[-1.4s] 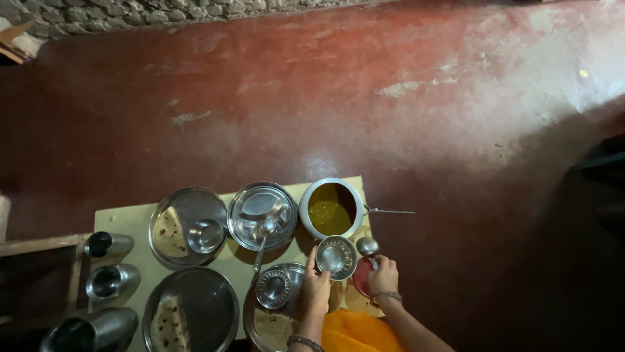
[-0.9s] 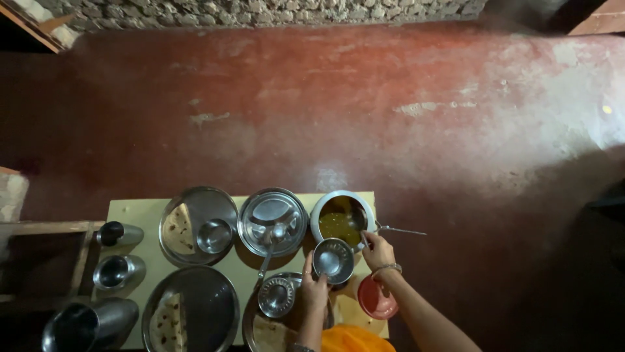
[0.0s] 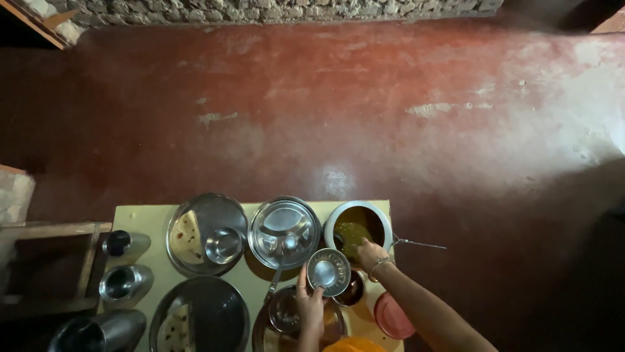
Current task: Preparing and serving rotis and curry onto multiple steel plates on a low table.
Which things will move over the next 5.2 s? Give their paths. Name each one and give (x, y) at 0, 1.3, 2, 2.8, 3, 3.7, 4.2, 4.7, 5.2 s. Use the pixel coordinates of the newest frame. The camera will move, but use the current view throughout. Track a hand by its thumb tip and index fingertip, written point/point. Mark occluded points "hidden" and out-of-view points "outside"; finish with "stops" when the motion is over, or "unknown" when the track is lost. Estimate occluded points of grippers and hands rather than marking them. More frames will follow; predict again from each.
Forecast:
small fluted steel bowl: (328, 272) (327, 270) (328, 273) (328, 275) (331, 275) (331, 269) (336, 264) (340, 247) (342, 245)
steel ladle: (350, 245) (358, 212) (358, 221) (367, 222) (360, 224) (352, 229) (366, 238) (359, 247) (373, 237)
left hand: (321, 288)/(303, 263) (320, 283)/(304, 264) (321, 285)/(305, 267) (321, 290)/(303, 267) (325, 290)/(307, 267) (324, 283)/(308, 264) (329, 280)/(314, 256) (333, 256)/(321, 237) (332, 257)/(323, 236)
right hand: (359, 261)/(364, 256) (361, 240)/(366, 218) (357, 253)/(369, 238) (371, 240)/(373, 230) (366, 244)/(368, 234) (363, 247)/(361, 238) (382, 263)/(379, 246) (382, 277)/(374, 258) (390, 271)/(383, 249)

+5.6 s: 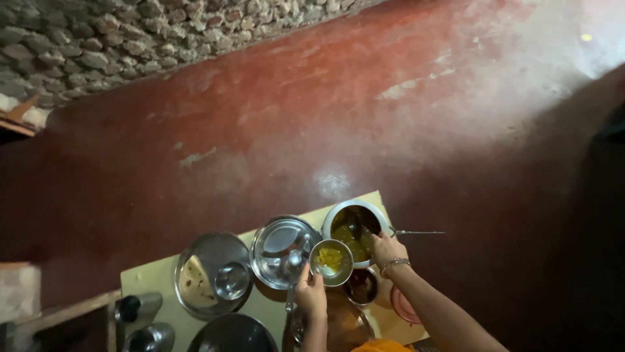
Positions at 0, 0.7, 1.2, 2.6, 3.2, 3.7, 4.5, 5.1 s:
small fluted steel bowl: (330, 262) (330, 269) (335, 261) (332, 253) (315, 267) (322, 267) (334, 260) (340, 254)
steel ladle: (362, 229) (353, 239) (369, 236) (372, 245) (358, 239) (352, 241) (368, 242) (361, 265)
left hand: (317, 273)/(307, 263) (312, 277)/(306, 270) (315, 267)/(312, 261) (314, 256)/(309, 251) (297, 276)/(291, 272) (302, 277)/(297, 272) (317, 271)/(312, 266) (321, 262)/(316, 255)
right hand: (377, 249)/(374, 239) (368, 256)/(366, 244) (390, 260)/(385, 246) (387, 273)/(384, 256) (365, 256)/(365, 249) (366, 255)/(360, 245) (390, 271)/(384, 252) (387, 290)/(377, 275)

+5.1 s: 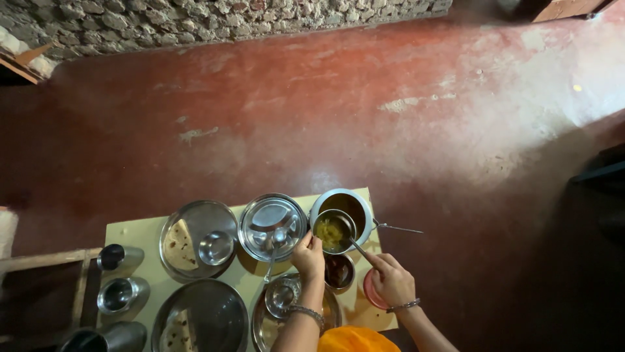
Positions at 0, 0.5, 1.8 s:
small fluted steel bowl: (333, 232) (331, 236) (313, 247)
steel ladle: (353, 242) (364, 233) (350, 237)
left hand: (314, 236)/(310, 229) (312, 241)/(308, 234) (295, 255)/(288, 249)
right hand: (375, 268)/(367, 253) (381, 264)/(376, 249) (368, 256)/(361, 243)

